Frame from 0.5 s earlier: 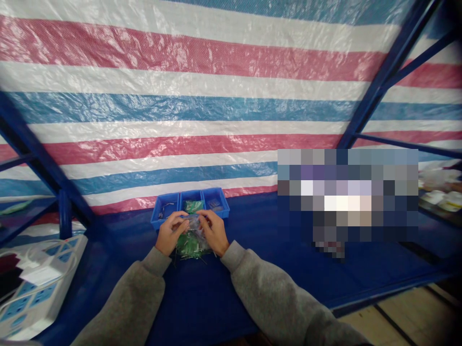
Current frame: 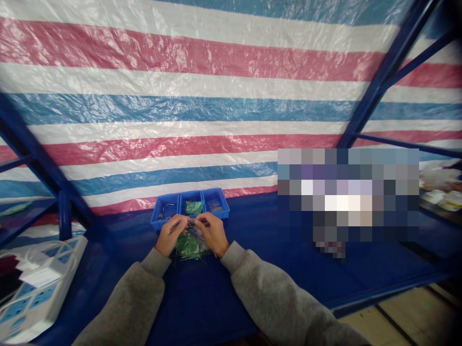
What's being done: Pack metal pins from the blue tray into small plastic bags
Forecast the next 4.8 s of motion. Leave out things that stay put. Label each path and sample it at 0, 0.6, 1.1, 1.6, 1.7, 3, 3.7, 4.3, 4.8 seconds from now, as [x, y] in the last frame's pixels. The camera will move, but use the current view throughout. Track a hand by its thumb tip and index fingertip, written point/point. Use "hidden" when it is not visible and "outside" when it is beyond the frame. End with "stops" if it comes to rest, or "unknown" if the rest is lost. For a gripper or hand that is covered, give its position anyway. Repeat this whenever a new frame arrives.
left hand: [187, 222]/[191, 222] [191, 227]/[192, 226] [189, 225]/[188, 224] [188, 223]/[189, 222] [188, 223]/[189, 222] [186, 221]/[185, 218] [189, 223]/[189, 227] [188, 223]/[189, 221] [187, 222]/[184, 212]

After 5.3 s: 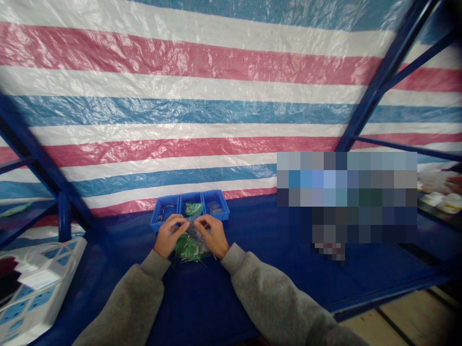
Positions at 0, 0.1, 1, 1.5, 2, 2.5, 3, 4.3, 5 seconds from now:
right hand: [197, 224]/[195, 226] [196, 224]/[195, 226] [201, 228]/[202, 229] [191, 238]/[194, 232] [189, 239]/[191, 239] [192, 233]/[194, 234] [191, 237]/[192, 233] [194, 225]/[193, 221] [194, 225]/[193, 223]

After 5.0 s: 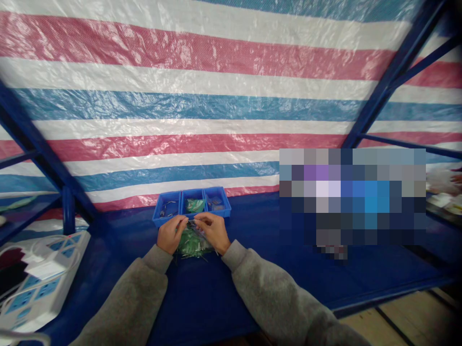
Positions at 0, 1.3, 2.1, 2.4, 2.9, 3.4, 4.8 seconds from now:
right hand: [196, 221]/[194, 219] [197, 219]/[194, 226] [203, 215]/[198, 221] [200, 217]/[197, 221] [194, 224]/[192, 227] [199, 218]/[197, 222] [195, 221]/[193, 228]

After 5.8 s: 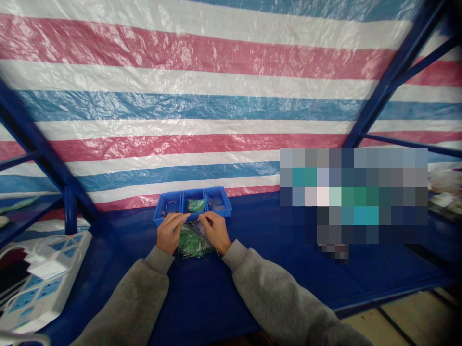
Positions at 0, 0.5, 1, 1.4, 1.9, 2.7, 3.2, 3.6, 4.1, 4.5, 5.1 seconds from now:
left hand: [185, 221]/[190, 216] [186, 219]/[187, 212] [187, 221]/[190, 215] [188, 222]/[186, 235] [188, 222]/[190, 225] [188, 222]/[188, 226] [169, 212]/[167, 210] [169, 212]/[168, 211] [175, 216]/[173, 210] [184, 264]/[182, 229] [186, 260]/[186, 228]
right hand: [202, 217]/[198, 222] [196, 223]/[193, 225] [196, 221]/[195, 226] [197, 221]/[194, 220] [198, 220]/[196, 226] [197, 221]/[197, 228] [197, 219]/[195, 226] [197, 221]/[195, 227] [203, 221]/[201, 227] [204, 259]/[210, 223] [201, 260]/[205, 225]

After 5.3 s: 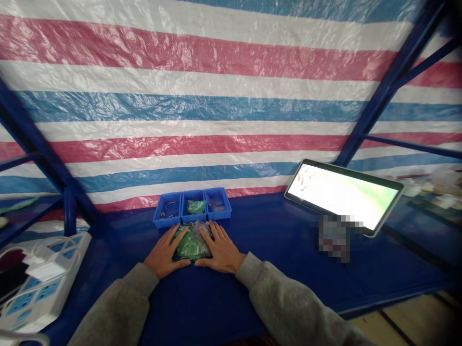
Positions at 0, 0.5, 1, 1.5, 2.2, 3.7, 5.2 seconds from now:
left hand: [187, 262]/[186, 230] [187, 259]/[187, 230] [187, 256]/[188, 230] [187, 254]/[188, 230] [188, 252]/[188, 230] [188, 253]/[187, 229] [187, 260]/[183, 260]

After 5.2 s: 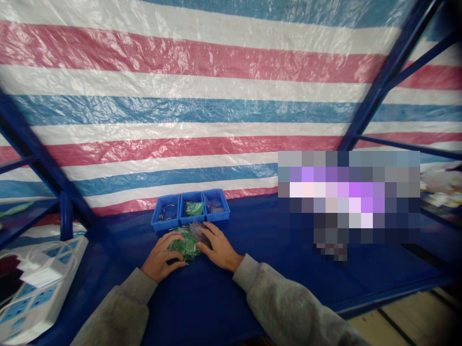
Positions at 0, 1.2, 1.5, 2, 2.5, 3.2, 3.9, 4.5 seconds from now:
thin metal pin: hidden hidden [181, 218] [191, 223] stops
left hand: [185, 263]/[182, 263] [184, 254]/[183, 256] [181, 220]/[182, 221] [189, 222]/[188, 222] [186, 225]/[186, 221] [187, 227]/[188, 227] [183, 221]/[182, 223] [184, 223]/[183, 217]
right hand: [199, 246]/[199, 229] [201, 244]/[199, 230] [199, 218]/[196, 212] [197, 222]/[194, 221] [192, 228]/[191, 228] [197, 224]/[194, 225] stops

